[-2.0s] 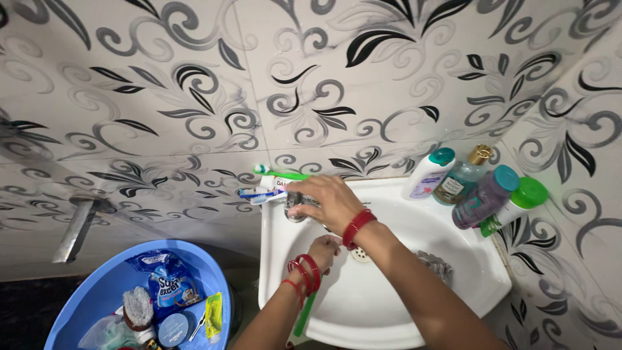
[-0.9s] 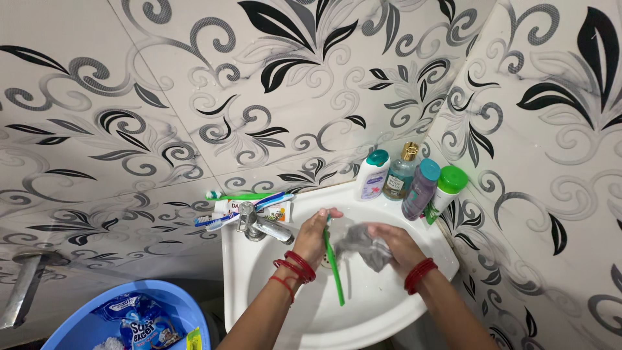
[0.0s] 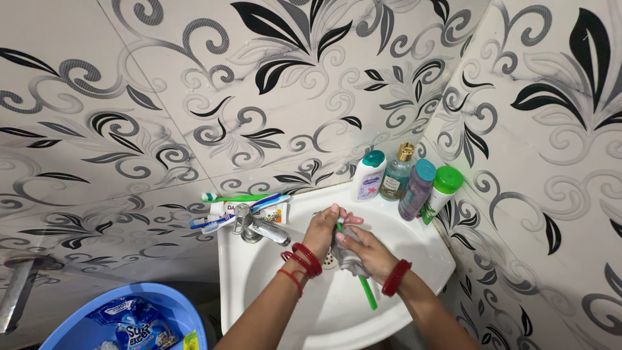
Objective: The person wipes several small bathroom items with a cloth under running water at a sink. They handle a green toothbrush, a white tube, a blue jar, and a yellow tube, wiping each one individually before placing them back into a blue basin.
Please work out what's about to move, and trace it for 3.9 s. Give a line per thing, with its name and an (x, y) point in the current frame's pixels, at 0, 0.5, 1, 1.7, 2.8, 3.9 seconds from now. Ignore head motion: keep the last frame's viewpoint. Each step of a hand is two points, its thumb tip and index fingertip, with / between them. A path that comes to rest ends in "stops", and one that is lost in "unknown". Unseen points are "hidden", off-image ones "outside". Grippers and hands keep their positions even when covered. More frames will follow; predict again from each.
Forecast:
green toothbrush: (358, 267) (341, 241) (338, 237) (325, 231) (342, 249) (328, 238)
grey cloth: (351, 255) (363, 277) (356, 237) (346, 261) (332, 242) (338, 240)
left hand: (335, 204)/(347, 218) (316, 191)/(325, 202) (318, 191)/(327, 203) (299, 183)/(312, 193) (332, 213)/(327, 209) (324, 207)/(319, 202)
right hand: (340, 236)/(331, 235) (354, 258)/(347, 262) (354, 219)/(346, 211) (336, 249)/(330, 246) (325, 226)/(323, 218) (333, 230)/(329, 218)

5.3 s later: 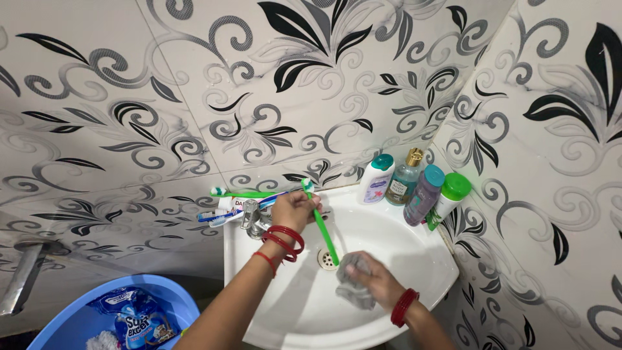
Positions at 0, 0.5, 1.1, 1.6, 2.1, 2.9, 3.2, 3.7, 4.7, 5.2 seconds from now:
green toothbrush: (322, 225) (343, 249) (330, 232) (327, 234) (320, 261) (326, 255) (326, 253) (320, 255) (322, 247) (345, 255)
grey cloth: (355, 282) (341, 241) (346, 281) (365, 258) (340, 243) (333, 251) (332, 250) (333, 249) (344, 247) (342, 250)
left hand: (317, 197)/(319, 201) (339, 218)/(338, 224) (322, 201)/(327, 207) (331, 227)/(338, 235) (332, 237)/(326, 260) (323, 256)/(323, 265) (323, 253)/(323, 267) (318, 254)/(315, 267) (316, 255)/(325, 268) (324, 234)/(326, 226)
right hand: (347, 266)/(342, 261) (338, 224)/(334, 218) (342, 266)/(339, 260) (363, 246)/(360, 242) (335, 234)/(335, 218) (333, 233)/(330, 232) (330, 226)/(334, 233) (346, 234)/(331, 232) (356, 238)/(344, 232) (341, 234)/(335, 226)

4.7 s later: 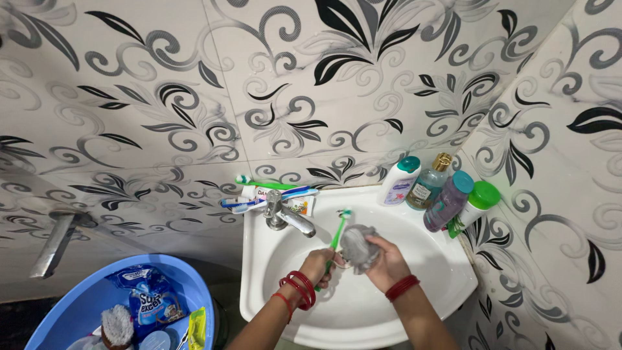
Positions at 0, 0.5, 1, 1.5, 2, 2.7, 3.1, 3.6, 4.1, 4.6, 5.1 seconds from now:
green toothbrush: (334, 245) (359, 255) (355, 253) (338, 224) (354, 234) (345, 231) (346, 241) (353, 257) (348, 238) (333, 213) (304, 184)
grey cloth: (358, 247) (356, 249) (353, 255) (368, 288) (349, 230) (364, 272) (373, 242) (352, 245) (362, 263) (377, 283) (365, 259)
left hand: (328, 253)/(337, 266) (340, 231)/(342, 224) (357, 213)/(353, 215) (329, 192)/(324, 198) (338, 212)/(340, 205) (334, 208)/(329, 204) (342, 214)/(334, 205) (344, 218)/(339, 214) (341, 208)/(331, 209) (313, 187)/(308, 179) (267, 178)/(261, 171)
right hand: (371, 238)/(359, 232) (357, 234)/(350, 225) (351, 237)/(344, 232) (361, 280)/(356, 269) (345, 221)/(342, 203) (358, 262)/(352, 254) (370, 232)/(367, 222) (345, 230)/(344, 224) (350, 251)/(347, 244) (374, 301)/(372, 278) (329, 191)/(325, 180)

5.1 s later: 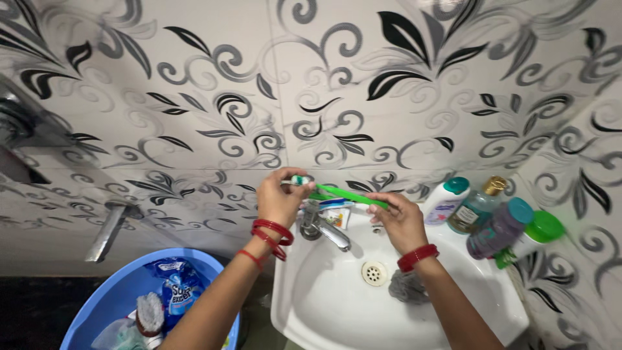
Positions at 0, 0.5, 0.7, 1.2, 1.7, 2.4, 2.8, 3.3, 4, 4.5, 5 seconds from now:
green toothbrush: (344, 194) (304, 197) (303, 198) (303, 200) (283, 209) stops
white panda toothbrush: hidden hidden hidden hidden hidden (202, 324) (202, 324) (202, 324) (221, 329) (223, 308) (169, 323)
left hand: (311, 185)/(306, 177) (269, 208)/(264, 200) (269, 209)/(264, 199) (272, 217)/(261, 199) (268, 227)/(250, 204) (179, 341)/(152, 335) outside outside/(167, 345) (187, 348)/(181, 339) (188, 349)/(183, 340) (165, 326)/(184, 322)
right hand: (372, 206)/(368, 194) (338, 194)/(331, 187) (336, 194)/(332, 189) (340, 202)/(337, 190) (347, 201)/(344, 189) (191, 290)/(182, 284) (137, 317)/(129, 308) (210, 321)/(205, 311) (222, 319)/(222, 320) (215, 320)/(214, 319) (172, 338)/(170, 335)

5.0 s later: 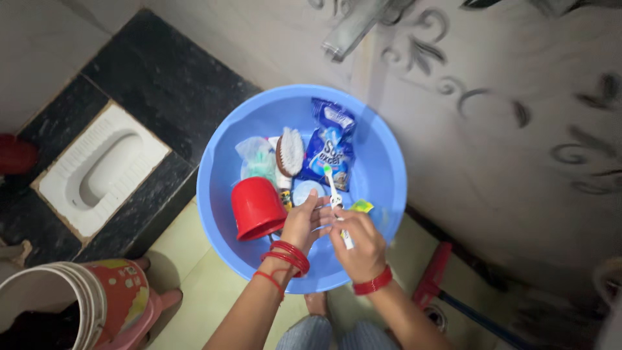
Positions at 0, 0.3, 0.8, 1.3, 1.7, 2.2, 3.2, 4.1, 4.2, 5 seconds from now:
white panda toothbrush: (336, 204) (356, 211) outside outside outside outside outside outside outside outside
left hand: (312, 192)/(330, 201) (355, 188)/(364, 193) outside/(592, 334) outside outside outside outside outside outside outside
right hand: (334, 227)/(337, 223) (347, 274)/(363, 249) outside outside outside outside outside outside outside outside

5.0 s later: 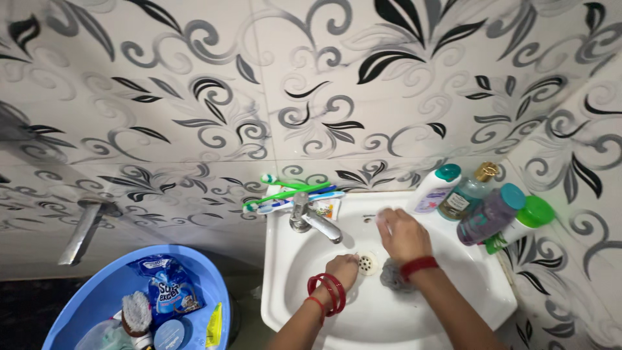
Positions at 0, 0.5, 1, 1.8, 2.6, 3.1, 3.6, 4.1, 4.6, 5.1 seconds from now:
grey cloth: (394, 276) (418, 271) (416, 275) (418, 238) (426, 303) (417, 241) (432, 299) (448, 270) (393, 267) (384, 264)
white panda toothbrush: (359, 281) (386, 277) (400, 284) (409, 261) (397, 251) (408, 266) (398, 251) (408, 259) (387, 253) (382, 252)
left hand: (358, 253)/(359, 263) (382, 234)/(389, 249) (401, 224)/(411, 239) (406, 208)/(418, 219) (389, 205)/(395, 208) (398, 219)/(400, 217) (385, 209)/(384, 212) (375, 266)/(379, 266) (368, 267)/(375, 272) (370, 265)/(374, 272)
right hand: (378, 227)/(380, 216) (411, 262)/(411, 256) (398, 258)/(397, 244) (405, 233)/(406, 221) (407, 296)/(403, 283) (397, 237)/(396, 224) (414, 285)/(410, 269) (452, 251)/(449, 247) (393, 245)/(390, 244) (378, 252)/(378, 246)

